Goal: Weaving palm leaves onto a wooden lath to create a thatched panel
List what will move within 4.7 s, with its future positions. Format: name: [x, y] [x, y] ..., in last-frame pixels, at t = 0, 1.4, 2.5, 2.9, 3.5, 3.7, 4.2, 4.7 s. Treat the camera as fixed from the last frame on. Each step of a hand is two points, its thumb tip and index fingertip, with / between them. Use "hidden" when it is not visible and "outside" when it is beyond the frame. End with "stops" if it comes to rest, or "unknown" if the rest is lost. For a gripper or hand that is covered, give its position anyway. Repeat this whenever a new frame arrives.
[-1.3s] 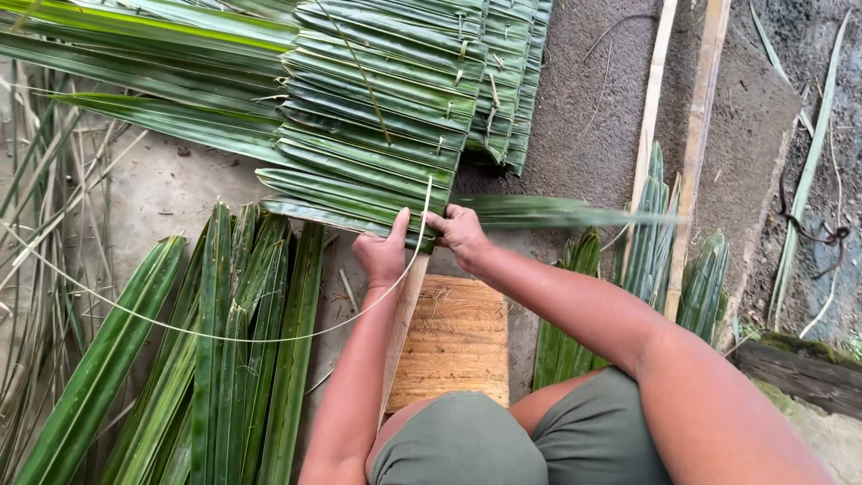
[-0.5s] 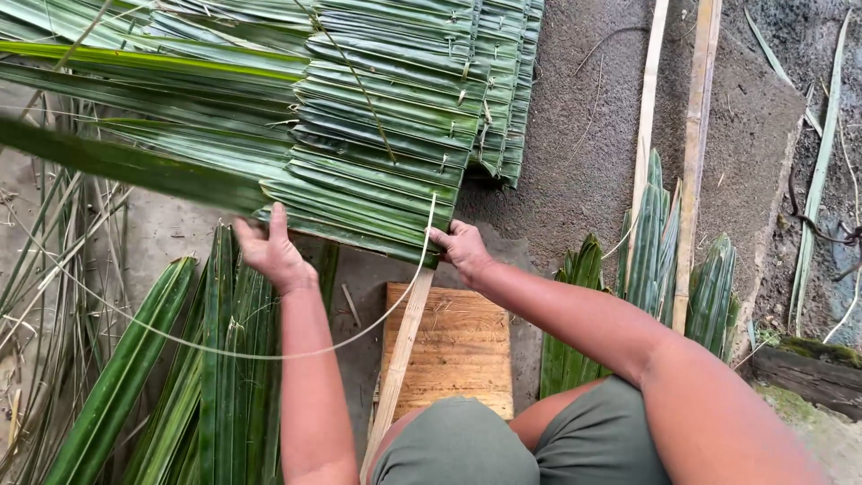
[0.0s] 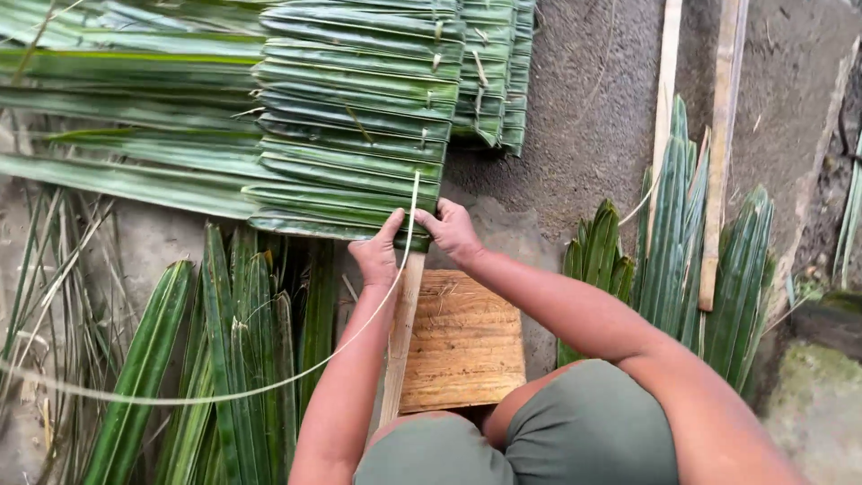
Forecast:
left hand: [404, 206]/[380, 205] [326, 224]/[321, 226] [282, 240]/[312, 229] [380, 199]/[364, 198] [376, 200]/[367, 203] [381, 197]/[363, 200] [385, 203]/[370, 208] [387, 202]/[371, 208]
right hand: [413, 209]/[418, 207] [409, 207]/[415, 199] [405, 208]/[411, 200] [406, 208]/[412, 203] [407, 203]/[414, 198] [407, 204]/[413, 200] [402, 208]/[406, 204] [428, 195]/[427, 198]

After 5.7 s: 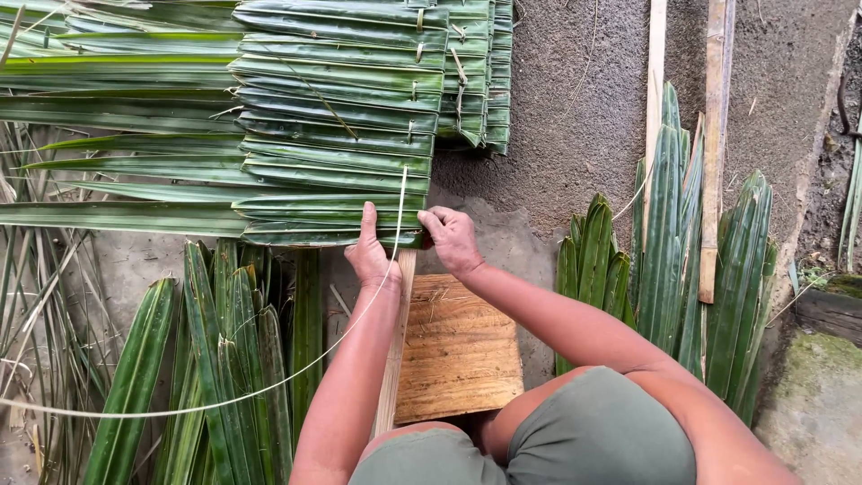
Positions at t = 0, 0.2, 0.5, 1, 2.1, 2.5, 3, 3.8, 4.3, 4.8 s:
long green palm leaf: [290, 233] [289, 228] [288, 225] [286, 218] [293, 216] [292, 218] [287, 214] [273, 213] stops
left hand: [370, 199]/[367, 210] [373, 196]/[370, 209] [380, 193]/[373, 202] [379, 187]/[370, 201] [383, 186]/[375, 199] [383, 187]/[375, 199] [391, 190]/[383, 203] [389, 187]/[371, 189] [359, 221]/[354, 227] [365, 214]/[356, 220]
right hand: [419, 211]/[417, 227] [422, 205]/[417, 219] [428, 198]/[423, 213] [419, 207]/[417, 227] [414, 243]/[419, 246] [419, 224]/[422, 236] [420, 219]/[422, 228] [405, 183]/[411, 179] stops

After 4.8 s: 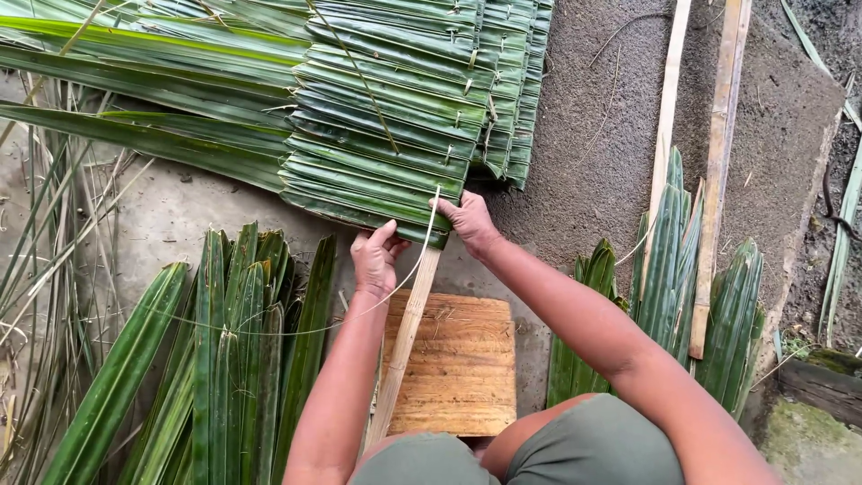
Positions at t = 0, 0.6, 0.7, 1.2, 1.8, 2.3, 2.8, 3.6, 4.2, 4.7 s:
long thin stitching strip: [222, 330] [222, 330] [222, 330] [222, 330] [222, 330] [224, 364] [587, 458] [570, 404] [322, 379] [368, 390]
left hand: [393, 220]/[382, 224] [412, 194]/[407, 199] [418, 193]/[406, 199] [418, 193]/[406, 200] [428, 200]/[412, 206] [424, 196]/[408, 202] [415, 199]/[400, 204] [414, 200]/[399, 204] [419, 205]/[409, 216] [416, 202]/[405, 210]
right hand: [431, 201]/[434, 195] [431, 194]/[435, 194] [432, 194]/[435, 195] [443, 206]/[447, 208] [463, 171]/[465, 170] [380, 150]/[388, 139] [437, 169]/[449, 170] [428, 204]/[434, 204] [422, 209]/[434, 207] [439, 206]/[451, 198]

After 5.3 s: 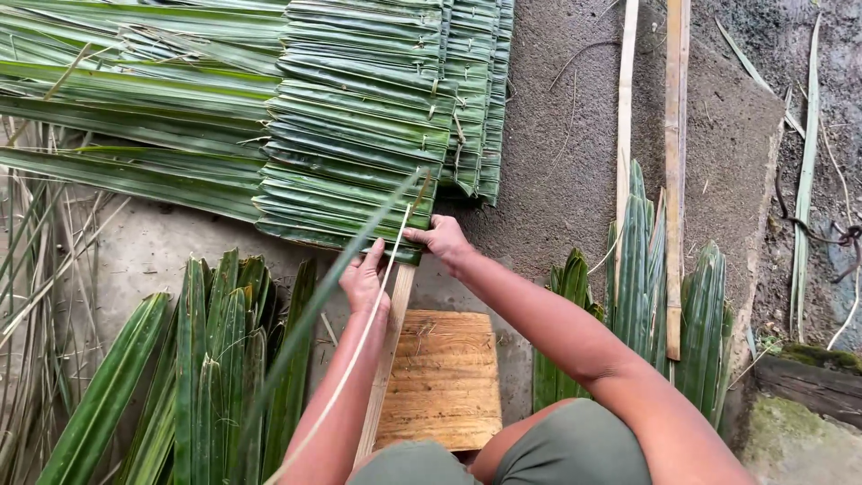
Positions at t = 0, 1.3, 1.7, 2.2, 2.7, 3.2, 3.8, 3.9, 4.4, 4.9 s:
long thin stitching strip: [276, 377] [276, 377] [276, 377] [276, 377] [276, 377] [276, 377] [270, 389] [203, 367] [142, 342] [141, 361]
left hand: [381, 235]/[373, 248] [351, 237]/[346, 246] [353, 234]/[350, 246] [358, 238]/[352, 245] [386, 223]/[382, 232] [381, 229]/[389, 234] [393, 221]/[386, 230] [393, 215]/[384, 224] [393, 209]/[386, 228] [397, 216]/[382, 225]
right hand: [400, 232]/[410, 225] [401, 232]/[411, 221] [401, 231]/[411, 220] [399, 231]/[410, 219] [401, 231]/[412, 221] [399, 234]/[407, 222] [430, 218]/[425, 215] [412, 228]/[414, 215] [407, 231]/[411, 230] [405, 223]/[403, 233]

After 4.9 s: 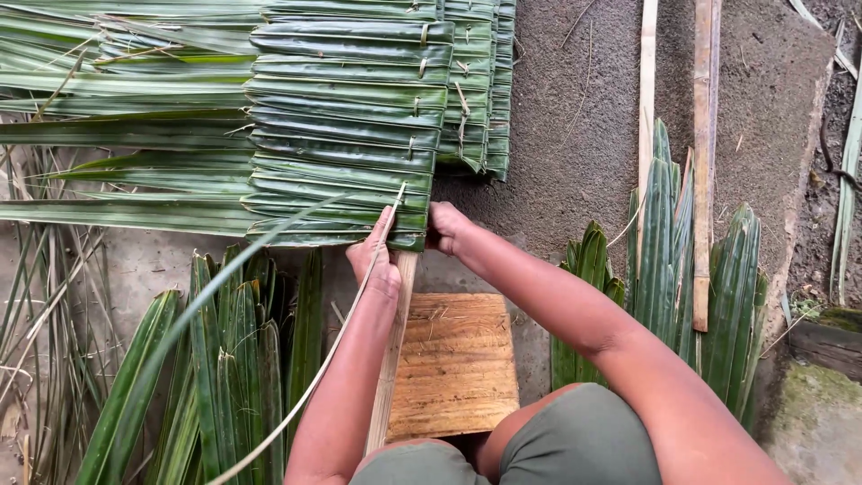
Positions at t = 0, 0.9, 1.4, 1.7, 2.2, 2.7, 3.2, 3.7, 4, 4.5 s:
thatched palm panel on wooden lath: [346, 132] [347, 134] [350, 132] [348, 133] [341, 122] [350, 119] [353, 114] [349, 122] stops
long thin stitching strip: [148, 370] [230, 378] [244, 383] [316, 378] [340, 396] [331, 384] [313, 285] [437, 331] [466, 298] [467, 290]
left hand: [393, 204]/[379, 214] [394, 206]/[374, 210] [394, 207]/[376, 210] [400, 207]/[380, 224] [390, 210]/[377, 213] [398, 213]/[389, 221] [387, 224]/[385, 234] [361, 235]/[352, 248] [348, 238]/[343, 251] [349, 238]/[334, 245]
right hand: [404, 208]/[403, 219] [404, 213]/[407, 221] [406, 213]/[412, 220] [409, 211]/[417, 216] [407, 223]/[413, 215] [399, 269]/[398, 265] [746, 273]/[772, 297] [400, 138]/[403, 140] [407, 140]/[409, 140] [401, 142]/[403, 144]

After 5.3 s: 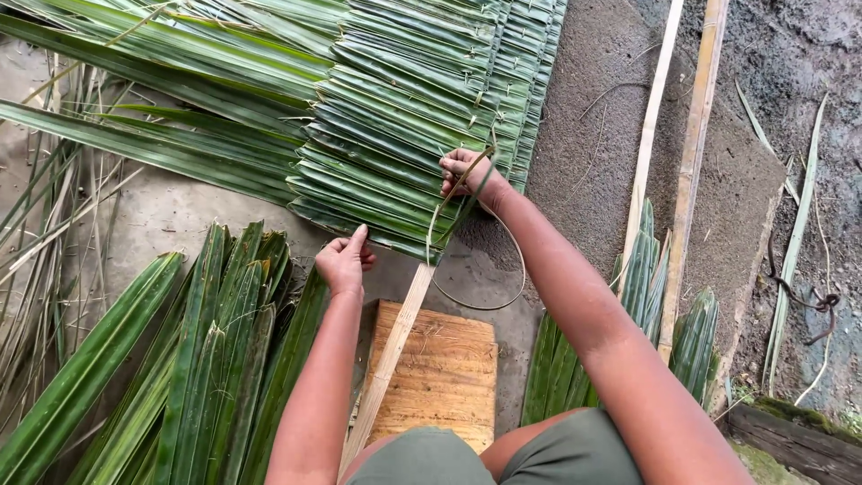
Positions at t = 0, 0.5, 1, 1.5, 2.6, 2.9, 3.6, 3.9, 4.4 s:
long thin stitching strip: [517, 295] [517, 300] [588, 145] [400, 323] [405, 241] [381, 252] [351, 263] [298, 184] [383, 268]
left hand: [361, 228]/[358, 245] [369, 213]/[389, 227] [414, 215]/[397, 212] [407, 219]/[404, 226] [414, 216]/[397, 216] stops
right hand: [442, 157]/[442, 160] [440, 161]/[443, 160] [596, 146]/[601, 112] [346, 268]/[337, 267] [385, 210]/[392, 204] [433, 265]/[415, 255] [397, 354]/[391, 339] [417, 268]/[418, 262] [407, 301]/[402, 282]

